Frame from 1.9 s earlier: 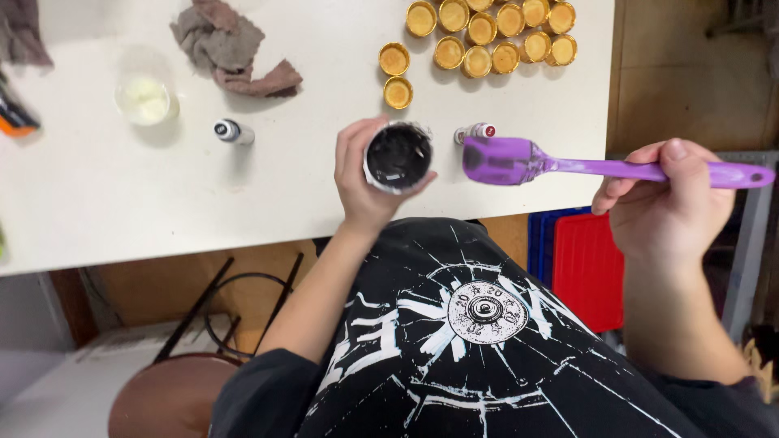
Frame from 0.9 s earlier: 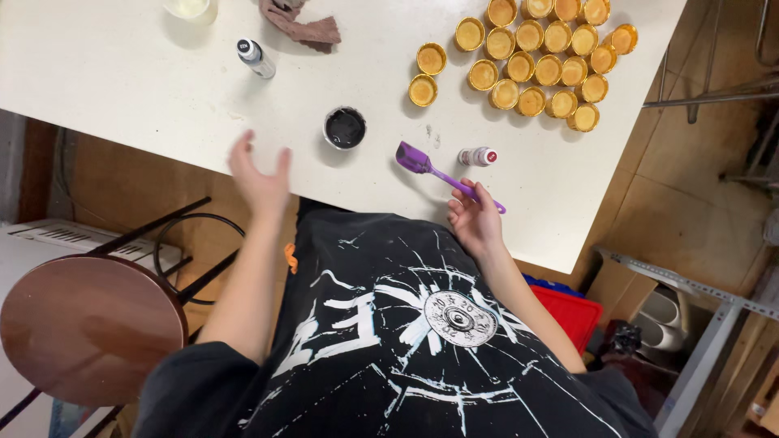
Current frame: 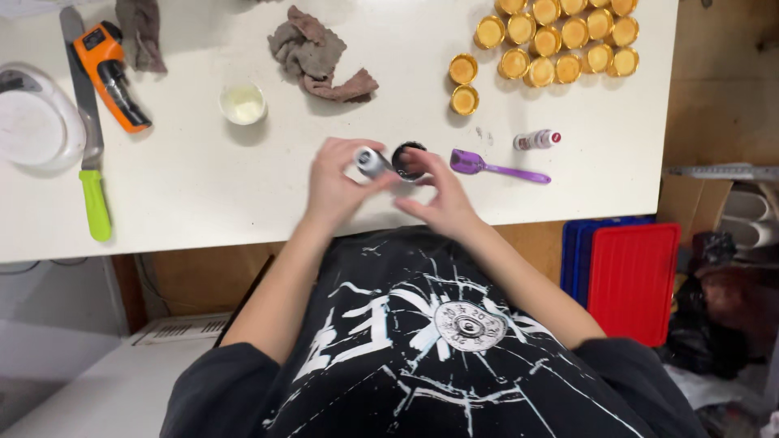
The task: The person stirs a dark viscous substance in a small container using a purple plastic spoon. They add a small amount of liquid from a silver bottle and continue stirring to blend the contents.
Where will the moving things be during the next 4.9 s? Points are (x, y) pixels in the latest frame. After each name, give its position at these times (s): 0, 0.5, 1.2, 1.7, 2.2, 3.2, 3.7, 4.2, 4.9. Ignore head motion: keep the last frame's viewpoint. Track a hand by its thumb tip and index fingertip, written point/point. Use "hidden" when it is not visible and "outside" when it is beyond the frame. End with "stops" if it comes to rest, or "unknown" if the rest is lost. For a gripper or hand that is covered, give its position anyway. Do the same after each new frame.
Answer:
small cup of black mixture: (410, 161) (410, 161) (410, 161) (410, 161) (410, 161) (410, 161) (410, 161) (369, 149) (415, 196)
purple plastic spatula: (500, 169) (500, 169) (500, 169) (500, 169) (500, 169) (500, 169) (478, 154) (474, 139) (475, 191)
small silver bottle with black-labeled cap: (376, 167) (410, 185) (439, 173) (456, 156) (461, 161) (403, 183) (290, 132) stops
left hand: (393, 180)/(380, 152) (409, 183)/(391, 162) (399, 116)/(416, 147) (307, 141)/(346, 154) (319, 139)/(353, 152) (404, 190)/(398, 147) (316, 152)/(270, 123) (388, 178)/(350, 117) (429, 206)/(382, 134)
right hand: (404, 203)/(412, 159) (396, 199)/(405, 176) (433, 199)/(437, 175) (449, 180)/(462, 156) (453, 182)/(468, 157) (421, 175)/(399, 178) (502, 170)/(503, 155) (497, 178)/(502, 163) (486, 187)/(478, 175)

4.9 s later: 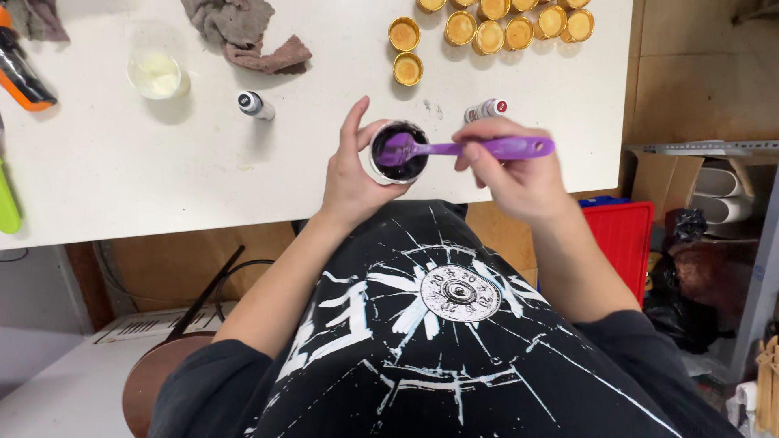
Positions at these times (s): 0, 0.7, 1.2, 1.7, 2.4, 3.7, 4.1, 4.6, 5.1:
small cup of black mixture: (398, 152) (512, 211) (449, 203) (446, 205) (468, 196) (482, 190) (455, 188) (449, 186) (443, 182)
purple plastic spatula: (463, 148) (500, 159) (501, 174) (489, 190) (505, 179) (526, 158) (534, 148) (533, 168) (553, 150)
left hand: (415, 177)/(362, 99) (436, 187)/(381, 111) (440, 201)/(394, 119) (442, 200)/(395, 116) (444, 196)/(398, 112) (443, 194)/(398, 113) (448, 195)/(400, 110) (453, 196)/(409, 111) (449, 187)/(406, 112)
right hand: (474, 152)/(466, 140) (494, 136)/(496, 150) (508, 149)/(506, 167) (488, 176)/(500, 185) (486, 157)/(496, 173) (516, 138)/(524, 156) (578, 115)/(563, 131) (548, 146)/(541, 167) (583, 108)/(560, 149)

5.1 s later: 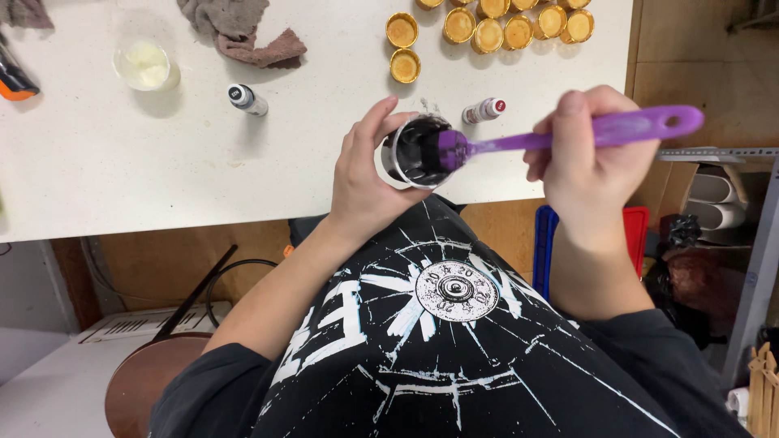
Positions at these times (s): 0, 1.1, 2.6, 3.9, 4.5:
purple plastic spatula: (543, 140) (528, 174) (537, 151) (499, 137) (519, 119)
left hand: (437, 180)/(392, 100) (440, 193)/(409, 98) (439, 179)/(391, 106) (434, 181)/(394, 105) (416, 179)/(388, 93)
right hand: (573, 97)/(551, 140) (533, 170)/(541, 178) (561, 118)/(544, 147) (497, 104)/(490, 132) (515, 100)/(518, 121)

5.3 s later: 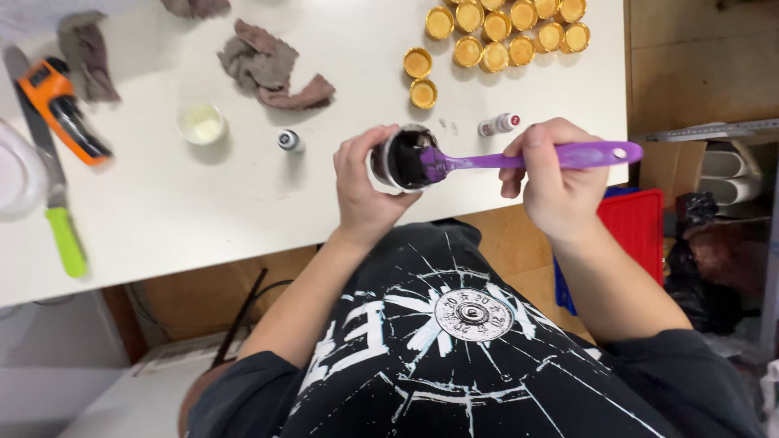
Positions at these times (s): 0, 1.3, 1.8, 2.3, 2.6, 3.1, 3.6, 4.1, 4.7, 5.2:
small cup of black mixture: (404, 158) (418, 170) (424, 169) (423, 161) (421, 158) (411, 153) (410, 151) (413, 163) (419, 167) (423, 169)
purple plastic spatula: (517, 161) (528, 170) (505, 168) (562, 180) (493, 207) (511, 226) (548, 219) (537, 175) (530, 191) (514, 176)
left hand: (424, 181)/(381, 132) (430, 193)/(395, 127) (440, 196)/(398, 134) (442, 190)/(390, 124) (439, 186)/(385, 120) (430, 184)/(376, 113) (428, 181)/(374, 114) (435, 186)/(379, 133) (435, 191)/(380, 127) (440, 194)/(390, 130)
right hand: (542, 130)/(525, 152) (536, 150)/(532, 180) (554, 139)/(527, 162) (643, 173)/(604, 176) (491, 259)/(496, 227) (544, 295)/(520, 258) (562, 268)/(553, 240) (575, 163)/(554, 176) (534, 207)/(540, 188) (520, 156)/(513, 172)

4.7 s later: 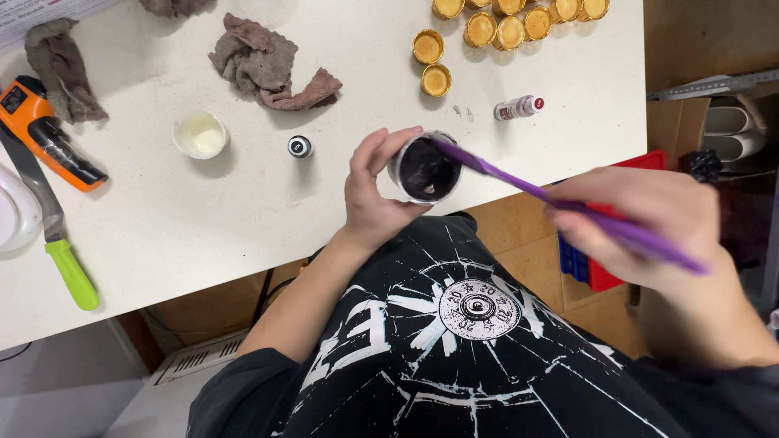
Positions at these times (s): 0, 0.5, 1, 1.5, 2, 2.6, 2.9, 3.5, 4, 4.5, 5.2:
small cup of black mixture: (426, 168) (431, 171) (434, 169) (429, 166) (420, 160) (443, 164) (439, 166) (434, 167) (442, 175) (433, 166) (432, 166)
purple plastic spatula: (548, 197) (529, 178) (516, 173) (504, 176) (524, 139) (538, 173) (531, 168) (549, 165) (541, 154) (569, 152) (565, 233)
left hand: (444, 191)/(383, 130) (449, 194)/(394, 133) (445, 194)/(400, 129) (438, 193)/(398, 130) (436, 187)/(397, 134) (457, 193)/(414, 138) (456, 195)/(414, 136) (447, 192)/(408, 134) (459, 195)/(411, 148) (455, 188)/(394, 136) (453, 191)/(396, 134)
right hand: (553, 215)/(559, 193) (535, 157)/(527, 172) (520, 144)/(514, 165) (490, 148)/(497, 170) (537, 111)/(527, 138) (551, 144)/(536, 174) (533, 139)/(523, 164) (528, 139)/(532, 163) (571, 117)/(553, 144) (652, 117)/(611, 155) (587, 264)/(590, 243)

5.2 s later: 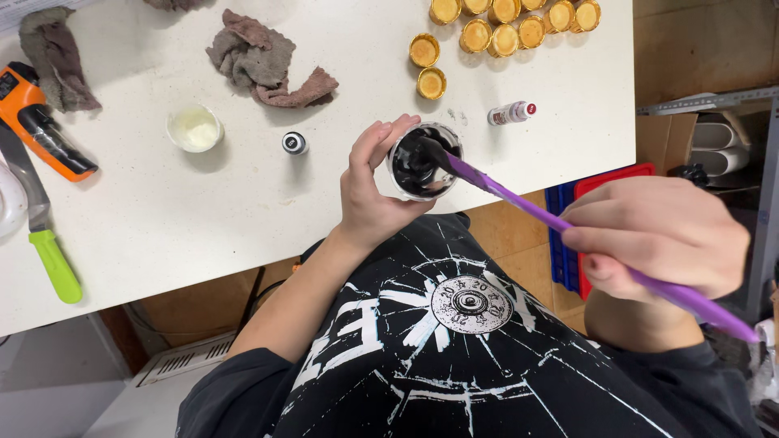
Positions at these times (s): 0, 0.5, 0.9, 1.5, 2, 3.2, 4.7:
small cup of black mixture: (425, 161) (427, 164) (435, 174) (421, 165) (382, 146) (377, 138) (380, 148)
purple plastic spatula: (554, 221) (556, 213) (536, 178) (491, 168) (422, 165) (476, 140) (407, 133)
left hand: (444, 187)/(390, 127) (446, 188)/(395, 132) (451, 196)/(412, 135) (426, 191)/(398, 125) (401, 162)/(359, 113) (399, 152)/(352, 114) (399, 154)/(355, 114)
right hand: (575, 251)/(577, 232) (587, 221)/(577, 214) (550, 157)/(536, 176) (496, 146)/(492, 169) (427, 188)/(425, 175) (504, 129)/(490, 134) (403, 120)/(410, 125)

